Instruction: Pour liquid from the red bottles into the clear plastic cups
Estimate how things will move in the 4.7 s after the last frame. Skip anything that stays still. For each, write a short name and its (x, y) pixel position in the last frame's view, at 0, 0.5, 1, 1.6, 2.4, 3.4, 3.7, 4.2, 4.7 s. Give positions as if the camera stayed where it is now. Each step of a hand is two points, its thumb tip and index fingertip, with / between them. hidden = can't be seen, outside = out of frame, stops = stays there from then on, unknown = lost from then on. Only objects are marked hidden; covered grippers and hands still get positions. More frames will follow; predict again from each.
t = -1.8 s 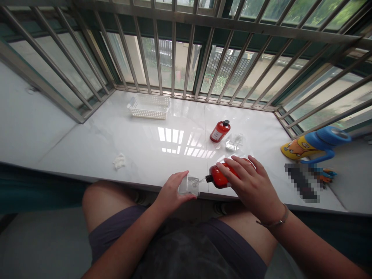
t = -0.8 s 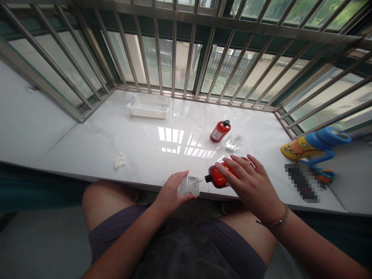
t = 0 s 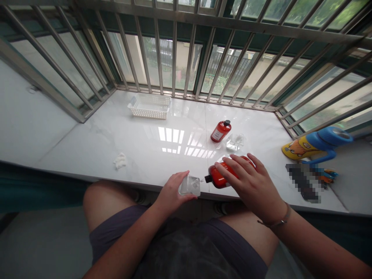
red bottle: (227, 174) (226, 173) (225, 172) (225, 172) (223, 172) (221, 180) (228, 178) (219, 168) (220, 165)
clear square plastic container: (190, 186) (190, 186) (190, 186) (190, 186) (190, 186) (189, 180) (184, 170) (180, 164) (180, 164)
left hand: (195, 197)/(191, 172) (195, 197)/(190, 172) (195, 197)/(190, 172) (194, 197)/(191, 172) (194, 197)/(190, 172) (192, 191)/(188, 170) (187, 178)/(181, 160) (173, 171)/(168, 157) (142, 177)/(144, 172)
right hand: (232, 174)/(216, 166) (232, 175)/(215, 166) (231, 174)/(215, 166) (231, 174)/(215, 166) (228, 174)/(213, 167) (215, 188)/(223, 169) (218, 185)/(226, 170) (207, 175)/(219, 159) (250, 177)/(250, 173)

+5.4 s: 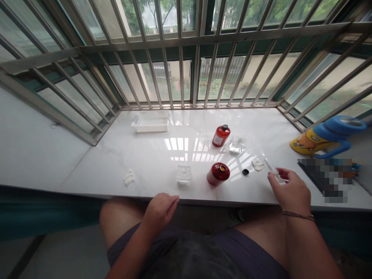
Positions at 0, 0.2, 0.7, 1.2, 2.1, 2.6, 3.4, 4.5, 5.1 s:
white pump top: (274, 172) (266, 170) (199, 184) (188, 172) (184, 172) (185, 173) (185, 172) (183, 172) hidden
left hand: (175, 202)/(180, 199) (185, 204)/(190, 201) (184, 199)/(189, 195) (187, 180)/(181, 162) (187, 180)/(182, 163) (188, 181)/(183, 164) (189, 181)/(182, 164) (182, 176)/(182, 164) (190, 182)/(175, 161)
right hand: (269, 173)/(274, 169) (264, 175)/(267, 167) (202, 188)/(198, 181) (190, 175)/(186, 170) (191, 182)/(197, 165) (191, 183)/(195, 166) (190, 185)/(194, 168) (182, 173)/(186, 168) (245, 172)/(250, 166)

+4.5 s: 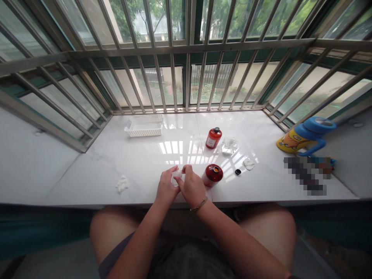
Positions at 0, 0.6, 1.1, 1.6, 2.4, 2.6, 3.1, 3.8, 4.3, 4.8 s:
red bottle: (213, 175) (213, 175) (215, 176) (218, 176) (217, 176) (217, 176) (218, 177) (220, 179) (222, 178) (234, 161)
black bottle cap: (238, 171) (238, 171) (237, 171) (227, 172) (221, 172) (219, 171) (220, 172) (222, 175) (227, 171) (242, 154)
left hand: (177, 180)/(177, 168) (185, 186)/(170, 165) (221, 188)/(209, 161) (226, 185)/(220, 165) (224, 184)/(222, 165) (224, 185)/(221, 165) (228, 186)/(220, 164) (227, 188)/(219, 165) (201, 195)/(197, 182) (184, 181)/(181, 167)
right hand: (177, 177)/(181, 171) (237, 172)/(242, 166) (234, 174)/(240, 165) (230, 176)/(223, 164) (222, 176)/(216, 168) (219, 176)/(222, 165) (232, 176)/(233, 169) (221, 176)/(224, 173) (227, 174)/(228, 171) (241, 154)/(241, 154)

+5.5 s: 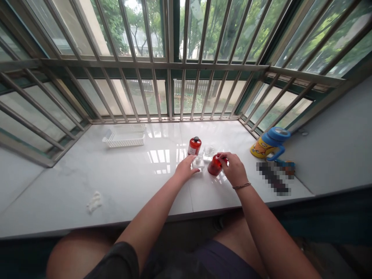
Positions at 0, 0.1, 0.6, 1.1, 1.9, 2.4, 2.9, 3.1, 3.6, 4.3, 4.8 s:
red bottle: (194, 146) (194, 146) (194, 146) (182, 141) (132, 183) stops
clear square plastic container: (208, 154) (208, 154) (208, 154) (207, 153) (179, 179) (178, 186) stops
left hand: (199, 171)/(199, 157) (200, 170)/(199, 156) (192, 142)/(188, 137) (186, 143)/(180, 134) (136, 187)/(126, 173) (179, 198)/(173, 179) (181, 190)/(178, 174) stops
right hand: (220, 159)/(219, 158) (221, 158)/(219, 158) (212, 148)/(211, 146) (207, 148)/(208, 147) (180, 174)/(178, 172) (180, 186)/(187, 172) (175, 183)/(185, 175) (176, 184)/(185, 178) (178, 188)/(188, 170) (175, 194)/(187, 172) (176, 191)/(187, 174)

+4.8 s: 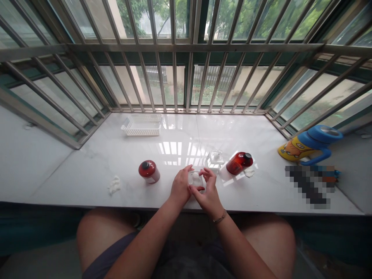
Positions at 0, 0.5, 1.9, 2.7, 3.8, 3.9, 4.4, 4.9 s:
white pump top: (198, 179) (197, 178) (197, 172) (199, 173) (211, 172) (219, 174) (262, 187) (255, 176)
left hand: (198, 183)/(192, 167) (198, 183)/(192, 167) (199, 185)/(192, 167) (200, 185)/(192, 167) (203, 189)/(192, 167) stops
right hand: (192, 185)/(204, 169) (194, 183)/(203, 168) (196, 177)/(206, 163) (197, 177)/(209, 164) (208, 175)/(221, 165) (215, 177)/(229, 167) (256, 187)/(274, 182) (248, 175)/(260, 169)

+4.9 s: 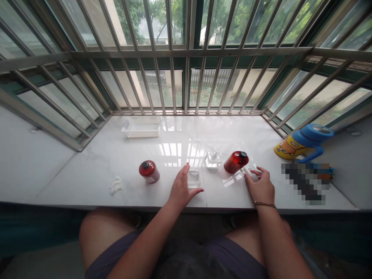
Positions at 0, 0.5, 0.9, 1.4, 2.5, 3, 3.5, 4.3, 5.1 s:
red bottle: (149, 171) (149, 171) (161, 184) (168, 208) (177, 212) (177, 211) stops
left hand: (200, 189)/(190, 167) (160, 176)/(136, 163) (165, 187)/(156, 172) (169, 210)/(173, 196) (179, 217)/(178, 199) (180, 219)/(177, 196) stops
right hand: (245, 173)/(257, 168) (242, 191)/(253, 184) (194, 218)/(195, 208) (187, 213)/(187, 209) (190, 214)/(192, 216) (192, 216)/(189, 217) (189, 214)/(186, 207) (188, 218)/(187, 202) (191, 217)/(186, 200)

